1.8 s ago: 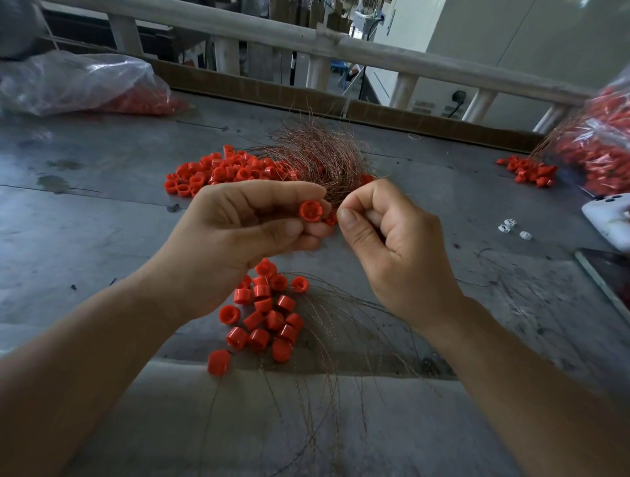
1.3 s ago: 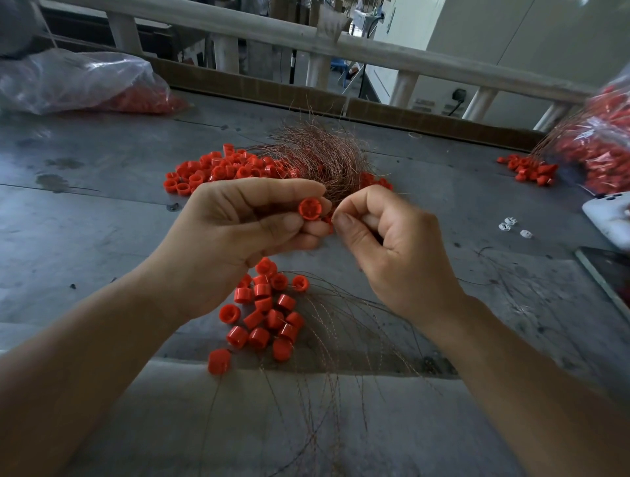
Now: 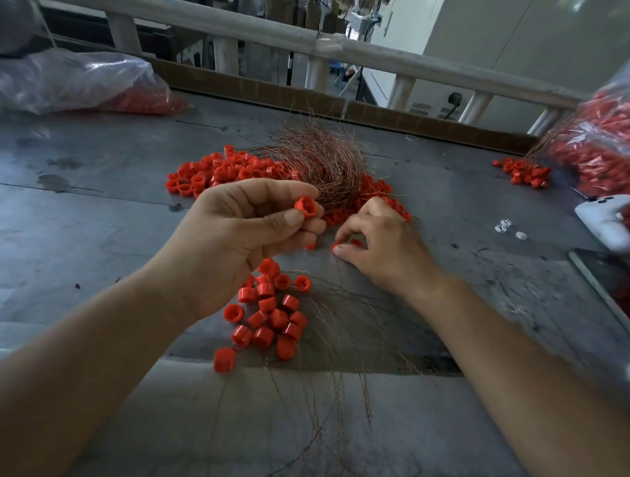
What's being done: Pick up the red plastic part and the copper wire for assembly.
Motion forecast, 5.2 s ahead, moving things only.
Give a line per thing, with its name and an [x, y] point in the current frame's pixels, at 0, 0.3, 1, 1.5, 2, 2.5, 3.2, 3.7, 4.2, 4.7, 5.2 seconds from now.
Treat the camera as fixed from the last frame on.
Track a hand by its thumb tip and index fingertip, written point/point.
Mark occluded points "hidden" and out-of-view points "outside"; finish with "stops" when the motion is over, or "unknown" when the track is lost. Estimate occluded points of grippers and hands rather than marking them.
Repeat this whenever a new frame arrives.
red plastic cap: [305, 207] [306, 208] [309, 217] [310, 225] [310, 226] [310, 233] [318, 241] [316, 240] [322, 244] [321, 248] [305, 231]
small red plastic insert: [336, 247] [338, 242] [350, 227] [339, 220] [331, 221] [319, 233] [323, 241] hidden hidden hidden hidden
thin copper wire: hidden hidden hidden [322, 268] [322, 270] hidden hidden hidden [324, 302] [328, 318] [333, 272]
left hand: [297, 227]/[323, 203] [298, 227]/[324, 206] [301, 235]/[329, 213] [305, 240]/[318, 222] [306, 241]/[325, 226] [310, 248]/[321, 226] [315, 254]/[336, 244] [314, 254]/[335, 237] [329, 260]/[332, 216] [346, 267]/[336, 187] [310, 218]/[328, 196]
right hand: [331, 240]/[334, 232] [341, 236]/[349, 236] [343, 230]/[353, 228] [335, 231]/[326, 214] [331, 235]/[323, 209] [310, 247]/[309, 224] [311, 251]/[315, 230] [314, 249]/[310, 221] [308, 248]/[291, 230] [308, 248]/[301, 249] [311, 227]/[302, 219]

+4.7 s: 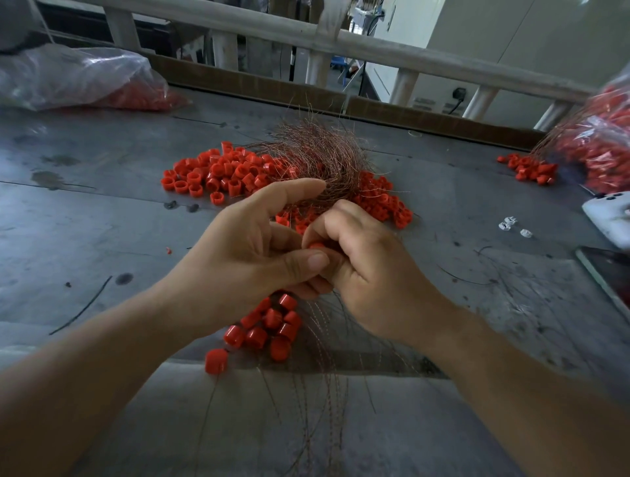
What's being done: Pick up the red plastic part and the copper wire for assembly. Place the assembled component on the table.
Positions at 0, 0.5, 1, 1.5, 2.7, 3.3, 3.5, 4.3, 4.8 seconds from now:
red plastic cap: [317, 247] [298, 230] [276, 201] hidden [267, 290] stops
thin copper wire: [323, 320] [328, 273] [314, 236] [318, 273] hidden hidden hidden hidden hidden
left hand: [341, 267]/[333, 184] [303, 216]/[323, 194] [272, 188]/[301, 172] [283, 263]/[300, 248] [219, 187]/[219, 184] [263, 201]/[267, 194] [265, 205]/[272, 194] [309, 245]/[319, 226] [289, 234]/[295, 241]
right hand: [304, 247]/[297, 248] [305, 226]/[296, 218] [303, 245]/[312, 249] [308, 263]/[320, 271] [322, 244]/[331, 252] [314, 243]/[321, 182] [324, 223]/[325, 194] [326, 218]/[314, 212] [334, 213]/[315, 203]

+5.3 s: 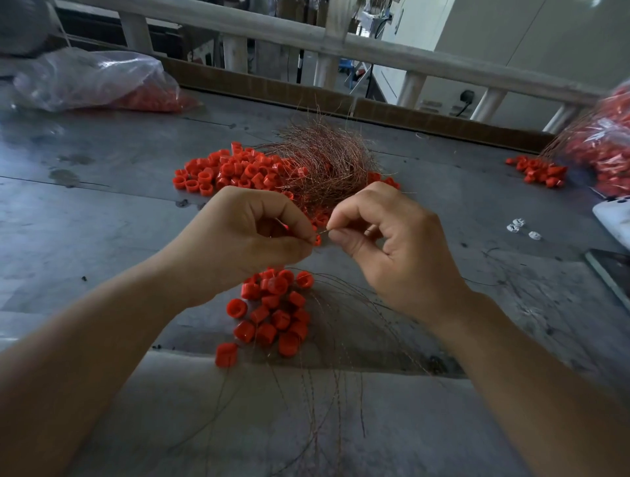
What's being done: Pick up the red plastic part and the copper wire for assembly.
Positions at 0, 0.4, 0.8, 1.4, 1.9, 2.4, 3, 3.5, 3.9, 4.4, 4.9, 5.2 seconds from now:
red plastic cap: hidden hidden [299, 217] [304, 223] [309, 222] [303, 224] [317, 210] [321, 202] [322, 202] [318, 203] [321, 214] [317, 212]
thin copper wire: [322, 233] [317, 245] [329, 220] [332, 220] [335, 214] [323, 235] [334, 219] [342, 209] [343, 207] [341, 209] [336, 237] hidden
left hand: [312, 254]/[322, 239] [306, 254]/[318, 237] [307, 238]/[318, 206] [310, 251]/[326, 217] [310, 247]/[327, 211] [324, 258]/[315, 218] [322, 256]/[331, 208] [298, 225]/[327, 181] [303, 223]/[330, 183] [302, 224]/[327, 196] [311, 232]/[337, 211] [307, 228]/[333, 209]
right hand: [329, 225]/[329, 229] [328, 243]/[324, 249] [334, 220]/[339, 226] [330, 220]/[338, 228] [337, 208]/[345, 219] [321, 228]/[327, 235] [331, 218]/[340, 229] [341, 208]/[348, 221] [345, 208]/[347, 221] [342, 211]/[347, 223] [320, 236]/[327, 241] [341, 212]/[353, 231]

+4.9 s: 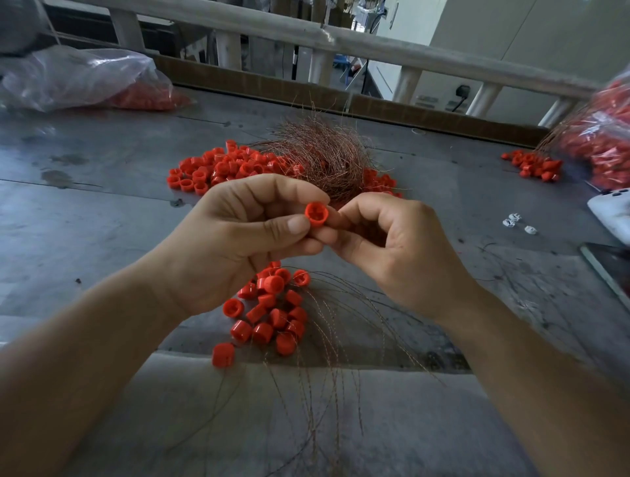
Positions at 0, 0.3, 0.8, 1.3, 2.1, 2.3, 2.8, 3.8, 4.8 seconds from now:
red plastic cap: [316, 213] [312, 210] [304, 202] [304, 205] [308, 212] [310, 215] [311, 223] [307, 222] [312, 231]
small red plastic insert: [312, 238] [312, 238] [312, 238] [332, 255] [357, 233] [359, 227] [359, 196] [327, 207] [318, 230]
thin copper wire: [332, 236] hidden hidden hidden hidden hidden [337, 255] hidden hidden
left hand: [306, 231]/[332, 209] [302, 228]/[328, 208] [294, 218]/[318, 199] [295, 222]/[321, 203] [298, 229]/[325, 211] [300, 231]/[327, 213] [297, 239]/[331, 219] [302, 235]/[322, 221] [310, 242]/[334, 224]
right hand: [316, 235]/[323, 239] [336, 210]/[349, 230] [330, 238]/[309, 217] [324, 252]/[326, 245] [338, 242]/[337, 228] [333, 243]/[329, 222] [346, 201]/[344, 177] [333, 218]/[322, 195] [312, 238]/[310, 200]

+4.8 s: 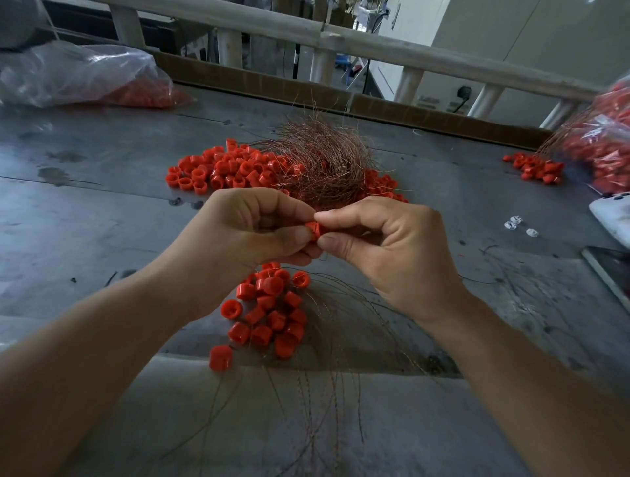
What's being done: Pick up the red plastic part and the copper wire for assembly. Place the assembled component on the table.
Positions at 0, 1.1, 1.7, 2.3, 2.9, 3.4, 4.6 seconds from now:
red plastic cap: [313, 231] [323, 243] [326, 240] [306, 229] [277, 228] [269, 303] [269, 303]
thin copper wire: hidden [325, 298] [330, 301] [320, 276] [341, 213] [312, 271] hidden
left hand: [310, 242]/[336, 224] [316, 254]/[333, 217] [337, 272]/[349, 193] [326, 221]/[324, 169] [271, 226]/[306, 192] [242, 201]/[257, 190] [230, 208]/[244, 195]
right hand: [313, 238]/[311, 200] [309, 249]/[294, 220] [308, 236]/[308, 233] [295, 252]/[302, 198] [341, 205]/[345, 220] [310, 259]/[317, 269] [341, 229]/[352, 243]

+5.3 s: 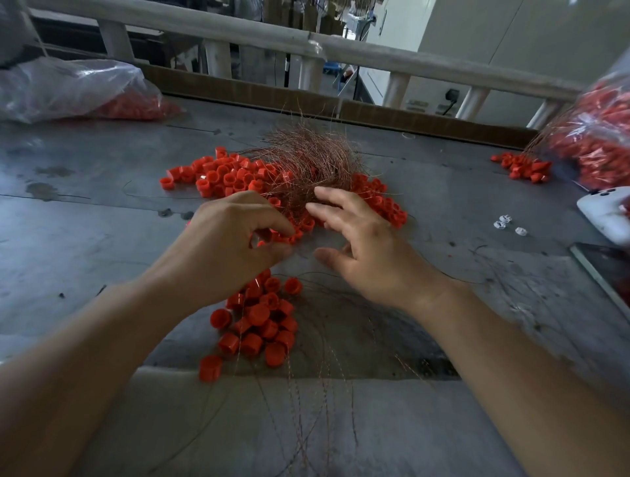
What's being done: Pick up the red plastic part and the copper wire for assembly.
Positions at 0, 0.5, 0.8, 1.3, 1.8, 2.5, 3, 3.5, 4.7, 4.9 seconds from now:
red plastic cap: [261, 243] [251, 238] [251, 239] [251, 238] [250, 237] hidden hidden [295, 236] [302, 233] [301, 231]
thin copper wire: hidden hidden hidden [330, 218] [314, 230] [313, 244] [315, 236] [316, 230] stops
left hand: [290, 250]/[297, 235] [291, 243]/[301, 232] [290, 243]/[301, 233] [291, 242]/[305, 227] [300, 239]/[318, 225] [306, 251]/[312, 258] [310, 247]/[321, 240] [293, 250]/[307, 230] [305, 260]/[318, 229] [304, 258]/[316, 231]
right hand: [312, 249]/[302, 196] [303, 258]/[300, 196] [306, 256]/[299, 204] [335, 220]/[330, 206] [325, 222]/[323, 217] [318, 234]/[330, 252] [319, 233]/[317, 235] [321, 227]/[328, 231] [302, 238]/[313, 238] [309, 233]/[316, 240]

